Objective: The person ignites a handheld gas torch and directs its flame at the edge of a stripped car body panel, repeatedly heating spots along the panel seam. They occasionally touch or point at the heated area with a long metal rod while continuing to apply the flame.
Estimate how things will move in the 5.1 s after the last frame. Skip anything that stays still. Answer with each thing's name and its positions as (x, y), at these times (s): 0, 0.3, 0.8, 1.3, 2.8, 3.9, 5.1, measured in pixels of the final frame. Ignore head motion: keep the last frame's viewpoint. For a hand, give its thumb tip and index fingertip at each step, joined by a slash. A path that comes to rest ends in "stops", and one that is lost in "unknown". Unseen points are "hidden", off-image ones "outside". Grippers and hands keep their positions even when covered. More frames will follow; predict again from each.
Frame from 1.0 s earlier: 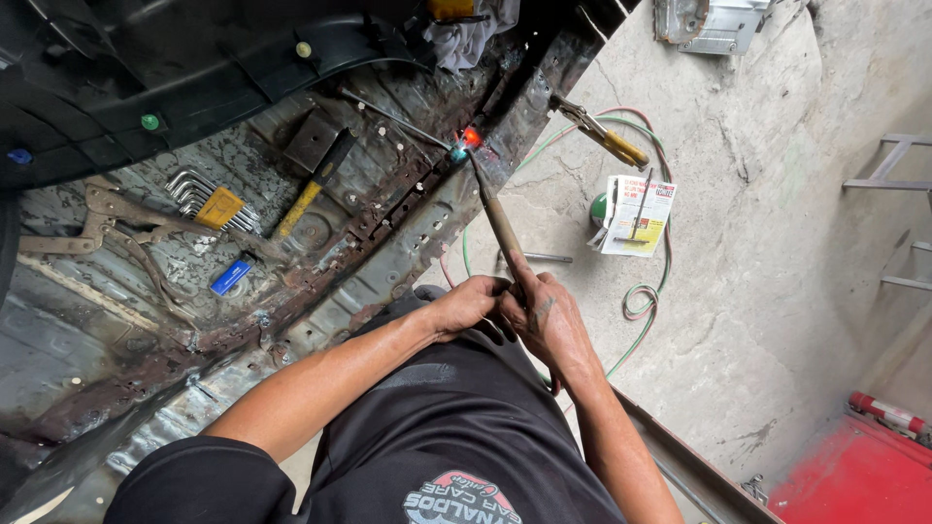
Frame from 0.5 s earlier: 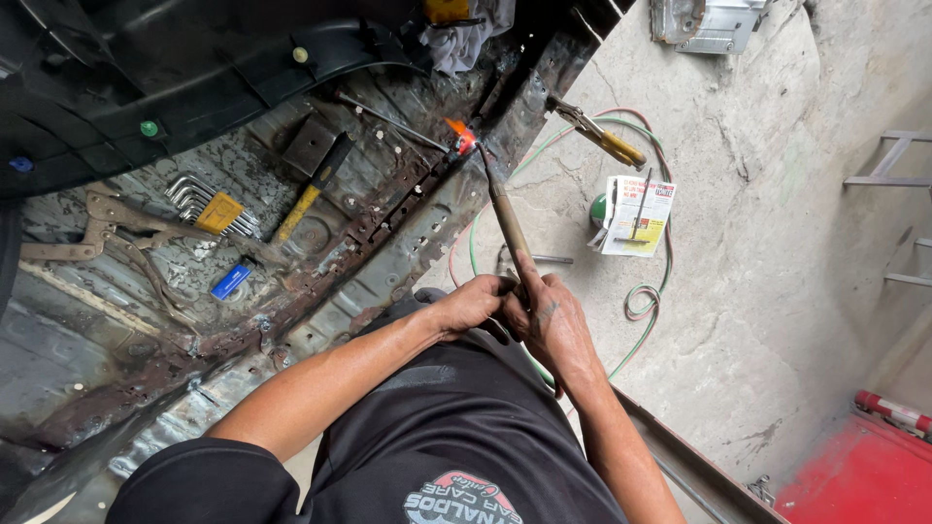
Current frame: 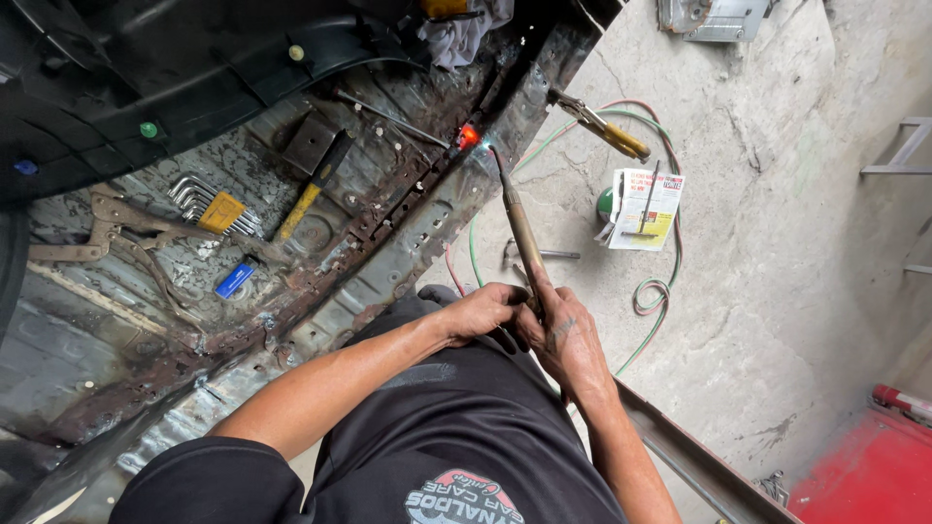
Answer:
right hand: (529, 313)/(535, 258) (519, 310)/(531, 261) (514, 314)/(525, 267) (523, 312)/(534, 265) (522, 310)/(532, 258) (532, 321)/(545, 278) (518, 318)/(526, 271)

